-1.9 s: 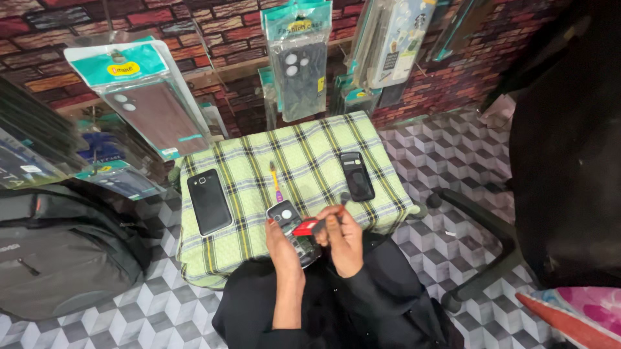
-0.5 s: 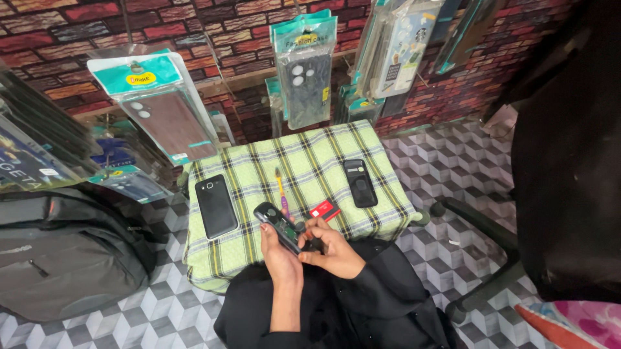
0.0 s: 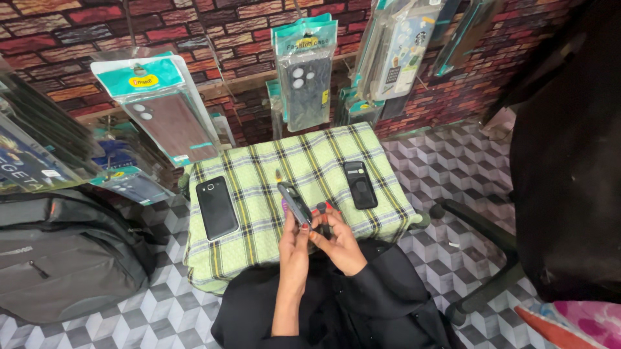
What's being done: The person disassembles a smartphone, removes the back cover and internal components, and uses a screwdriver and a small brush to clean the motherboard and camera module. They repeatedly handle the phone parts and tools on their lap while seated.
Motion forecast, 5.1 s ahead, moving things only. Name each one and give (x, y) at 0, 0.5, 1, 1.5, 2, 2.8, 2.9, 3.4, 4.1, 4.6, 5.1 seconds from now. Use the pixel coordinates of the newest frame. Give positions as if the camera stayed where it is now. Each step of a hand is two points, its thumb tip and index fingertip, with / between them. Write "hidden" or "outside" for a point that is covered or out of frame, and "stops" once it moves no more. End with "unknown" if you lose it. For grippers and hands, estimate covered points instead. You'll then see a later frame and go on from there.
black phone inner frame: (295, 205) (295, 206) (293, 211) (289, 210) (280, 215) (287, 220) (288, 220) (309, 212) (312, 205) (315, 203) (301, 162)
white phone front housing: (292, 207) (295, 208) (291, 213) (286, 212) (277, 218) (287, 224) (287, 223) (292, 230) (294, 227) stops
phone circuit board with screen: (300, 210) (299, 213) (296, 215) (294, 216) (287, 220) (296, 220) (296, 220) (297, 230) stops
small black and orange screwdriver: (323, 227) (324, 228) (314, 237) (312, 238) (306, 236) (324, 223) (324, 226) (335, 225) (329, 216) (325, 215) (320, 231)
left hand: (306, 223)/(296, 202) (295, 236)/(283, 205) (303, 238)/(282, 210) (297, 235)/(279, 215) (287, 234)/(270, 220) (275, 230)/(257, 214) (274, 233)/(256, 214) (271, 232)/(261, 216) (292, 235)/(270, 218) (283, 234)/(271, 219) (285, 231)/(273, 217)
right hand: (311, 237)/(313, 228) (309, 239)/(315, 221) (310, 244)/(309, 229) (307, 244)/(305, 229) (304, 241)/(305, 226) (319, 226)/(320, 216) (311, 231)/(317, 216) (320, 223)/(328, 220) (327, 216)/(320, 220) (326, 212)/(317, 216) (302, 246)/(311, 223)

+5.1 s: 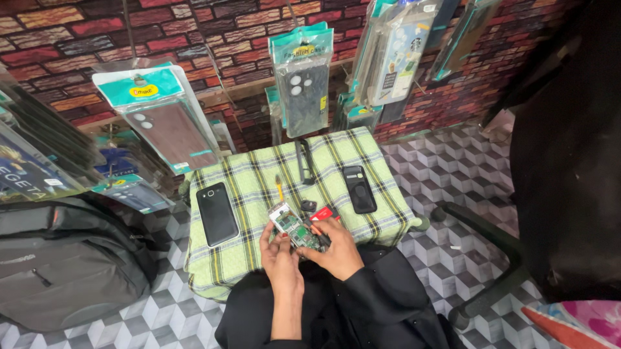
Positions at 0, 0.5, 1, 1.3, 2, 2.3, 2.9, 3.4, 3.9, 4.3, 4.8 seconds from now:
white phone front housing: (294, 229) (291, 233) (291, 232) (291, 230) (291, 221) (297, 220) (280, 220) (274, 218) (293, 215) hidden hidden
phone circuit board with screen: (298, 232) (308, 218) (325, 203) (313, 207) stops
silver phone keypad: hidden (301, 248) (301, 244) (301, 242) (305, 231) (301, 232) (308, 220) (307, 181) (309, 191) stops
small black and orange screwdriver: (321, 236) (328, 230) (341, 223) (325, 234) (327, 232) (325, 234) (329, 219) hidden hidden hidden hidden
left hand: (286, 236)/(273, 222) (283, 238)/(271, 225) (289, 242)/(272, 226) (289, 242)/(271, 225) (281, 236)/(268, 221) (285, 235)/(271, 217) (284, 242)/(265, 225) (282, 243)/(270, 224) (292, 240)/(279, 224) (399, 299)/(414, 289) (437, 328)/(457, 325)
right hand: (302, 251)/(312, 227) (320, 227)/(320, 214) (330, 219)/(330, 206) (309, 236)/(309, 229) (318, 236)/(319, 230) (315, 237)/(316, 232) (317, 223)/(318, 209) (305, 212)/(317, 182) (312, 219)/(318, 191) (319, 208)/(318, 189) (323, 208)/(320, 188)

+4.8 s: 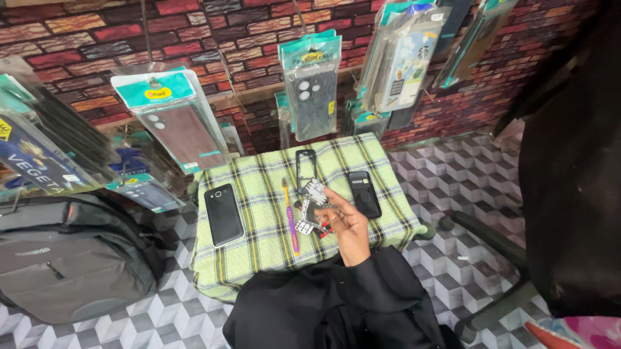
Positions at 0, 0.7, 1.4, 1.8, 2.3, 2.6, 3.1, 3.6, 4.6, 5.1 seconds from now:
white phone front housing: hidden hidden (298, 207) (298, 212) (301, 213) (301, 213) (301, 214) (301, 214) (304, 218) (308, 220)
silver phone keypad: (315, 192) (314, 192) (311, 237) (309, 229) (308, 229) (308, 228) (307, 228) (309, 228) stops
left hand: (439, 337)/(461, 335) (397, 315)/(418, 324) (299, 229)/(294, 213) (291, 227)/(283, 213) (294, 231)/(287, 213) (295, 235)/(288, 214) (293, 239)/(286, 215) (298, 232)/(288, 216) (306, 238)/(295, 216) (308, 239)/(295, 220)
right hand: (328, 212)/(326, 193) (327, 215)/(326, 193) (328, 237)/(317, 228) (321, 228)/(321, 218) (317, 232)/(316, 214) (318, 232)/(316, 212) (315, 231)/(317, 212) (315, 233)/(318, 211) (318, 230)/(320, 222) (321, 230)/(322, 224)

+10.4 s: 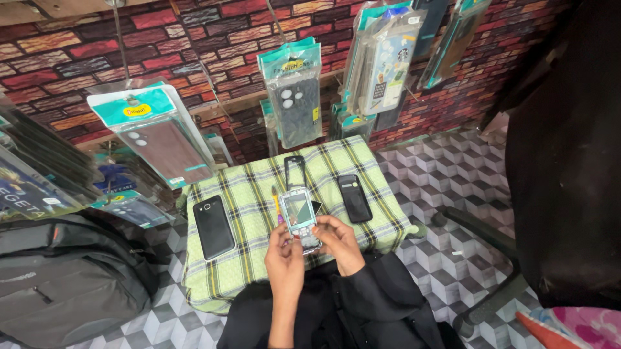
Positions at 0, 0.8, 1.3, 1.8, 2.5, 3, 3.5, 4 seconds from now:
white phone front housing: (302, 219) (283, 224) (277, 230) stops
silver phone keypad: (307, 236) (292, 239) (288, 244) stops
left hand: (297, 238)/(290, 223) (300, 237)/(280, 222) (297, 239)/(247, 223) (295, 239)/(242, 227) (298, 239)/(247, 223) (300, 242)/(253, 221) stops
right hand: (316, 230)/(312, 222) (308, 243)/(302, 224) (304, 248)/(297, 230) (307, 247)/(299, 228) stops

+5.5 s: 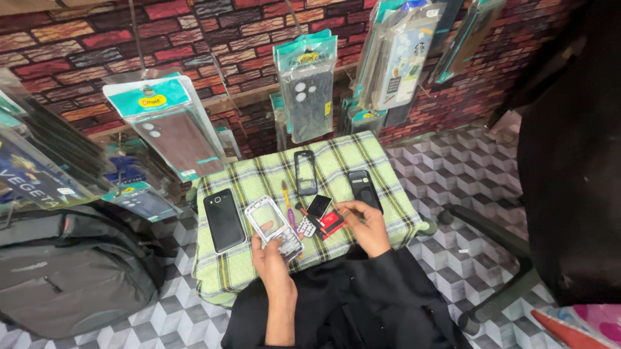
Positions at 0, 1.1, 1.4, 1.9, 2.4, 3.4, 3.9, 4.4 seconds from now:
white phone front housing: (273, 229) (276, 232) (278, 230) (280, 229) (283, 227) (295, 219) stops
phone circuit board with screen: (314, 215) (307, 205) (324, 200) (326, 217) (316, 217) (296, 220) stops
left hand: (277, 238)/(270, 222) (271, 234)/(271, 222) (273, 234)/(273, 221) (275, 234)/(276, 222) (270, 231)/(278, 219) (284, 230)/(296, 219) (289, 234)/(294, 220) (292, 233)/(294, 217)
right hand: (343, 209)/(338, 205) (318, 210)/(313, 193) (329, 201)/(331, 186) (336, 214)/(321, 206) (326, 217)/(323, 204) (298, 241)/(292, 223) (298, 243)/(290, 225) (303, 244)/(292, 223)

